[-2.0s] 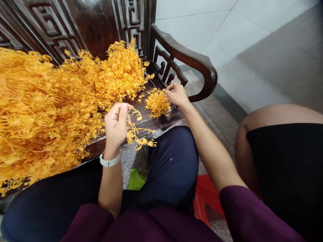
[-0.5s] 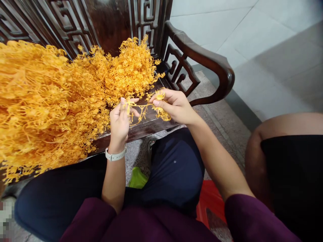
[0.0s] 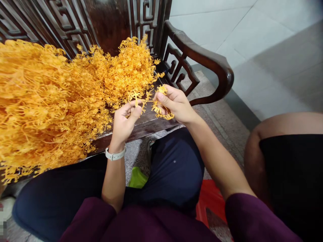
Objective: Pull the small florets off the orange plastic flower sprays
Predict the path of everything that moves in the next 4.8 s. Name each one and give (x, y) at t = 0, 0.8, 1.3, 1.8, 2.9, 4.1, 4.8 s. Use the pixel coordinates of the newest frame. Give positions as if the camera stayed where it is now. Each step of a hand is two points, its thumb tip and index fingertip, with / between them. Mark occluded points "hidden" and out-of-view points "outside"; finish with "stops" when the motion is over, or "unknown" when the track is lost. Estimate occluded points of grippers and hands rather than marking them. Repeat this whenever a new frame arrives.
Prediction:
orange plastic flower spray: (149, 103) (146, 115) (150, 118) (159, 126) (131, 109) (144, 121) (148, 122)
left hand: (142, 107)/(144, 102) (151, 108)/(146, 122) (154, 110)/(145, 125) (164, 114)/(155, 128) (130, 98)/(133, 112) (155, 111)/(151, 120) (152, 113)/(145, 123)
right hand: (156, 94)/(158, 100) (152, 96)/(154, 103) (152, 90)/(153, 102) (165, 76)/(160, 89) (172, 86)/(171, 88) (152, 102)/(154, 98) (152, 100)/(151, 104)

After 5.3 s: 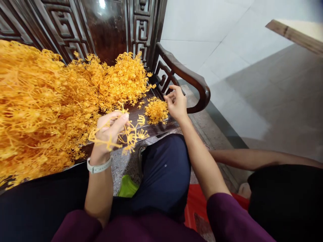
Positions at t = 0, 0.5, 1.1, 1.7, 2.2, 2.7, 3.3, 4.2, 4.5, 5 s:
orange plastic flower spray: (121, 133) (127, 125) (136, 123) (140, 123) (144, 132) (151, 149) (134, 125) (142, 131) (143, 131) (139, 131)
left hand: (128, 116)/(127, 126) (132, 110)/(133, 116) (138, 117)/(141, 119) (149, 121)/(141, 126) (150, 123)/(143, 134) (158, 134)/(145, 145) (142, 114)/(140, 125) (149, 123)/(149, 128) stops
right hand: (168, 95)/(167, 89) (163, 100)/(164, 97) (140, 114)/(145, 110) (145, 111)/(149, 109) (143, 119)/(146, 112) (156, 93)/(163, 95) (161, 99)/(164, 97) (147, 110)/(146, 115) (147, 105)/(148, 110) (161, 98)/(163, 97)

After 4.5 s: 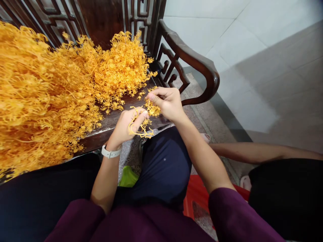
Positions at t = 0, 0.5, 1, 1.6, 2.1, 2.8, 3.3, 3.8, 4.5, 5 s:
orange plastic flower spray: (141, 124) (137, 124) (137, 114) (142, 118) (140, 119) (134, 116) (131, 120) (135, 123) (128, 119) (131, 115)
left hand: (148, 114)/(148, 121) (146, 114)/(147, 121) (138, 104)/(141, 108) (140, 106)/(143, 109) (137, 104)/(142, 108) (135, 102)/(137, 109) (139, 104)/(137, 118) (146, 108)/(142, 120) (134, 102)/(135, 112) (135, 104)/(138, 109)
right hand: (145, 94)/(147, 100) (163, 87)/(165, 87) (144, 108)/(143, 105) (143, 97)/(150, 105) (166, 83)/(170, 89) (140, 114)/(142, 115) (147, 115)/(150, 118) (153, 115)/(154, 121) (149, 99)/(151, 103) (166, 92)/(167, 85)

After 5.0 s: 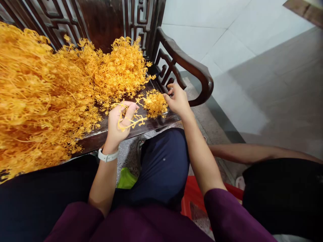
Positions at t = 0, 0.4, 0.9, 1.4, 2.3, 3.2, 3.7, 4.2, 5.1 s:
orange plastic flower spray: (131, 116) (137, 115) (130, 125) (131, 134) (124, 117) (144, 104) (259, 92) hidden hidden
left hand: (135, 105)/(138, 110) (135, 106)/(137, 108) (139, 114)/(135, 126) (139, 122)/(131, 134) (135, 106)/(135, 113) (143, 110)/(141, 99) (130, 105)/(129, 99) (122, 104)/(121, 99) (116, 114)/(117, 112)
right hand: (164, 94)/(166, 88) (156, 91)/(149, 108) (159, 107)/(159, 118) (170, 125)/(166, 132) (164, 91)/(166, 89) (152, 106)/(151, 104) (233, 99)/(238, 95) (221, 112)/(227, 108) (123, 117)/(120, 115)

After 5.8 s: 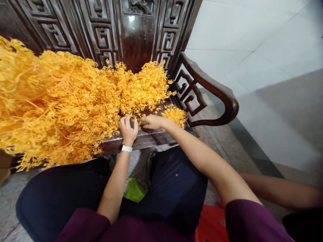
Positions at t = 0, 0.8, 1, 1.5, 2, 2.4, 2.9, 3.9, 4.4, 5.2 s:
orange plastic flower spray: hidden (149, 68) (149, 63) (140, 70) (167, 48) (173, 18) outside (159, 67) hidden hidden
left hand: (136, 120)/(132, 115) (141, 123)/(140, 121) (141, 123)/(140, 121) (159, 92)/(152, 82) (156, 93)/(152, 80) (152, 98)/(147, 91) (152, 95)/(147, 88) (141, 78)/(142, 85) (149, 82)/(143, 84) (132, 74)/(139, 81)
right hand: (144, 127)/(140, 123) (152, 64)/(151, 66) (155, 54)/(153, 57) (142, 69)/(141, 68) (171, 36)/(176, 38) outside outside (156, 63)/(158, 71) unknown

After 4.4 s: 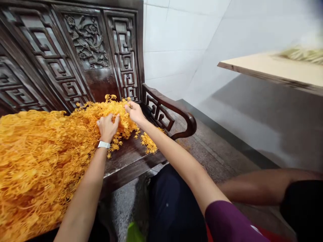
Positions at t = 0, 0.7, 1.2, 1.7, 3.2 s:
left hand: (119, 116)/(115, 118) (100, 114)/(111, 116) (90, 120)/(102, 124) (86, 122)/(99, 132) (61, 120)/(82, 131)

